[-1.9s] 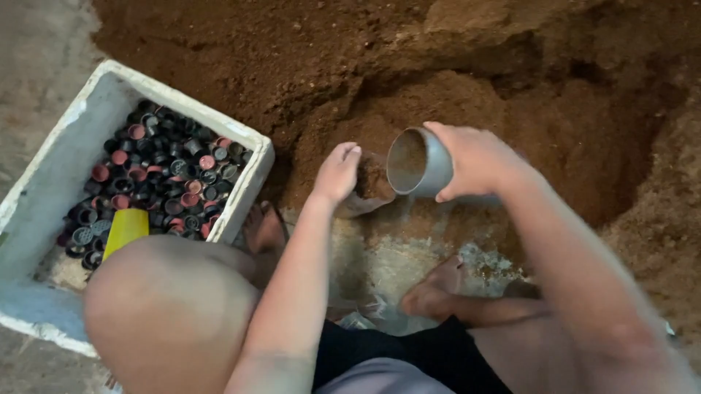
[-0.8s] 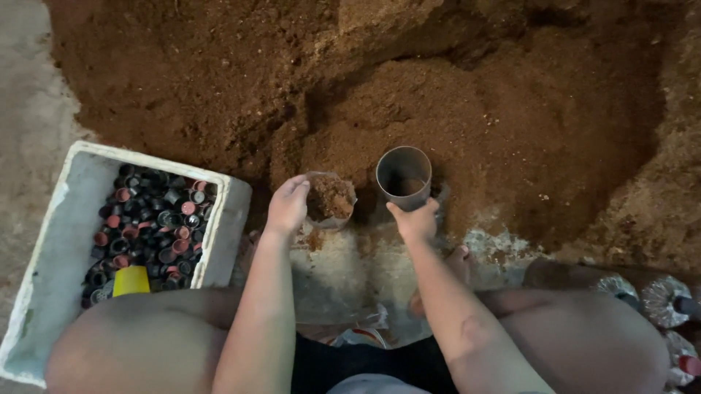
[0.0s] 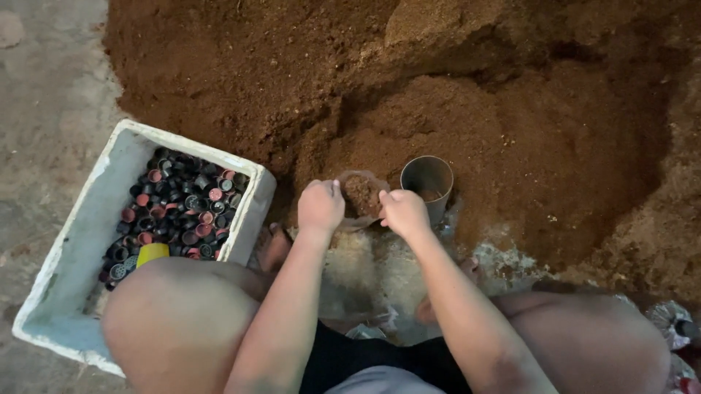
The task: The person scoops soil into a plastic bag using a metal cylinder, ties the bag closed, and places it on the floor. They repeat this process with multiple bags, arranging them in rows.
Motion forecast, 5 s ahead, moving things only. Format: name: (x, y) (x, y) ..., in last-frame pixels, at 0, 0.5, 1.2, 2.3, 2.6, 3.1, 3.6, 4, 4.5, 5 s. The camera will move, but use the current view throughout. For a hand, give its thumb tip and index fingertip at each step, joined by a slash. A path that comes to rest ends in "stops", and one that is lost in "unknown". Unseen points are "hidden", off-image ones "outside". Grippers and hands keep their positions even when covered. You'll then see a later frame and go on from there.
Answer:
clear plastic bag of soil: (360, 199) (356, 191) (360, 196) (362, 210) (365, 211) (361, 211) (360, 206) (354, 202) (357, 199) (360, 182)
left hand: (336, 183)/(336, 190) (345, 181)/(317, 175) (339, 181)/(342, 191) (359, 213)/(356, 208) (356, 207)/(357, 207) (354, 206)/(356, 207) (354, 198)/(353, 201) (360, 215)/(338, 168) (355, 191)/(349, 198) (362, 177)/(353, 181)
right hand: (382, 192)/(379, 210) (387, 186)/(390, 210) (384, 202)/(377, 211) (360, 193)/(358, 194) (362, 196)/(362, 199) (364, 203)/(364, 199) (361, 202)/(364, 198) (365, 197)/(367, 200) (363, 193)/(367, 196) (368, 177)/(373, 181)

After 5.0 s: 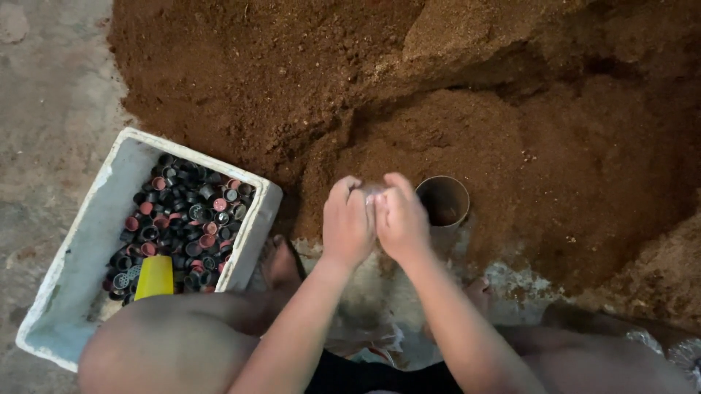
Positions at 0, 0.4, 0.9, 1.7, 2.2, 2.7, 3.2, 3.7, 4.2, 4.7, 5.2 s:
clear plastic bag of soil: (370, 200) (368, 212) (372, 222) (366, 219) (367, 225) (366, 218) (364, 220) (358, 217) (369, 218) (369, 194) (364, 207)
left hand: (372, 197)/(363, 199) (363, 208)/(358, 200) (363, 202)/(362, 195) (364, 241)/(360, 235) (369, 236)/(360, 230) (359, 219)/(356, 222) (361, 218)/(360, 221) (371, 234)/(340, 184) (366, 219)/(369, 210) (368, 196)/(364, 201) (364, 209)/(356, 210)
right hand: (378, 196)/(384, 199) (372, 209)/(376, 211) (374, 209)/(380, 199) (378, 211)/(380, 191) (369, 215)/(367, 211) (381, 236)/(376, 186) (361, 225)/(360, 211) (366, 217)/(366, 213) (371, 215)/(369, 215) (372, 193)/(379, 193) (371, 203)/(373, 198)

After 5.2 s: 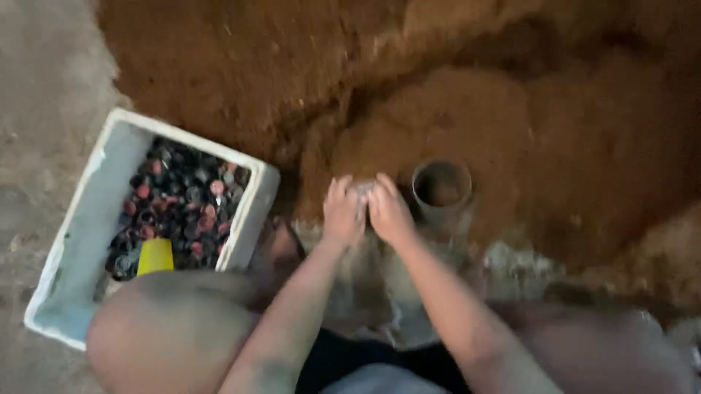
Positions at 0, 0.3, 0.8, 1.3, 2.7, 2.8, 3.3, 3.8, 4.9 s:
clear plastic bag of soil: (364, 198) (366, 196) (375, 215) (372, 211) (367, 212) (363, 210) (363, 211) (355, 201) (350, 210)
left hand: (363, 199)/(355, 200) (363, 197)/(359, 200) (373, 206)/(367, 201) (370, 216)/(365, 216) (372, 216)/(373, 198) (373, 232)/(366, 187) (365, 213)/(369, 211) (366, 214)/(369, 218) (345, 198)/(344, 205)
right hand: (370, 194)/(373, 189) (371, 194)/(374, 198) (407, 197)/(394, 183) (362, 246)/(378, 183) (367, 233)/(363, 185) (360, 232)/(367, 187) (373, 231)/(363, 186) (365, 222)/(359, 186) (355, 205)/(349, 195)

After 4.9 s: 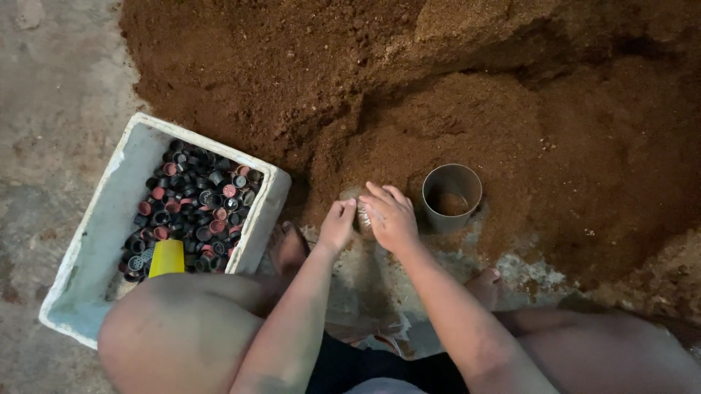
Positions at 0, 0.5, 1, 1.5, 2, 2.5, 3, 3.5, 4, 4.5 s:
clear plastic bag of soil: (360, 211) (362, 209) (361, 207) (376, 212) (384, 212) (385, 213) (385, 211) (373, 205) (372, 204) (363, 212)
left hand: (356, 199)/(354, 206) (334, 182)/(353, 187) (352, 193)/(358, 195) (349, 203)/(355, 198) (368, 212)/(385, 211) (384, 220)/(385, 205) (388, 225)/(387, 227) (380, 214)/(377, 220) (383, 218)/(384, 223) (363, 199)/(360, 198)
right hand: (365, 206)/(360, 197) (369, 198)/(365, 193) (363, 194)/(360, 189) (372, 228)/(380, 182) (380, 246)/(403, 188) (399, 242)/(396, 188) (371, 246)/(391, 183) (377, 231)/(380, 186) (375, 224)/(381, 184) (368, 206)/(365, 194)

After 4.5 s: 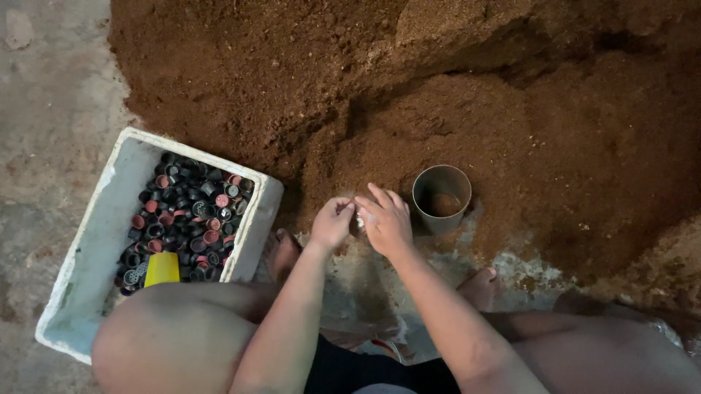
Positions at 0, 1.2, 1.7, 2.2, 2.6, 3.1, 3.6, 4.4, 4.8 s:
left hand: (355, 205)/(352, 204) (334, 192)/(349, 195) (348, 195)/(353, 198) (346, 175)/(348, 190) (305, 190)/(301, 188) (190, 176)/(201, 187) (194, 222)/(206, 232) (225, 243)/(224, 236) (236, 248)/(239, 247)
right hand: (360, 211)/(357, 200) (363, 202)/(358, 195) (357, 206)/(361, 196) (384, 168)/(388, 177) (356, 173)/(359, 174) (238, 179)/(243, 183) (231, 205)/(229, 203) (228, 219)/(222, 198) (229, 218)/(225, 198)

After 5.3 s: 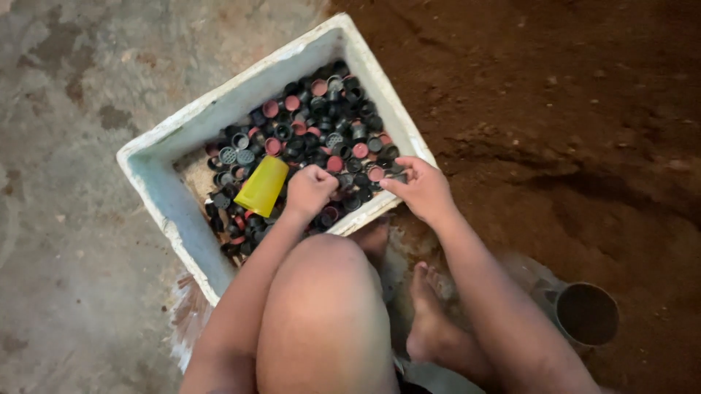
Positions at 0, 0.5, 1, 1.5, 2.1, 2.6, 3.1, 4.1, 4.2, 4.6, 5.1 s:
clear plastic bag of soil: (524, 280) (524, 280) (524, 280) (539, 299) (514, 287) (501, 282) (505, 283) (491, 276) (495, 279) (496, 275) (503, 274)
gray plastic neck ring: (396, 176) (547, 225) (576, 271) (558, 285) (525, 289) (522, 288) (524, 285) (500, 272) (505, 278) (498, 273) hidden
black plastic cap: (334, 192) (463, 173) hidden hidden hidden hidden hidden hidden hidden hidden hidden
left hand: (334, 180)/(332, 185) (462, 167)/(458, 163) (583, 304)/(570, 297) (525, 328)/(549, 265) (514, 285)/(509, 288) (504, 275)/(511, 265) (507, 276)/(509, 275) (508, 264)/(509, 263) (511, 266)/(511, 264) (511, 279)/(505, 273) (506, 309)/(507, 240)
right hand: (386, 183)/(399, 162) (530, 230)/(556, 220) (597, 262)/(591, 258) (550, 291)/(550, 273) (511, 297)/(528, 281) (508, 292)/(515, 269) (506, 291)/(511, 274) (483, 273)/(495, 257) (488, 279)/(504, 262) (489, 271)/(499, 263) (501, 270)/(497, 268)

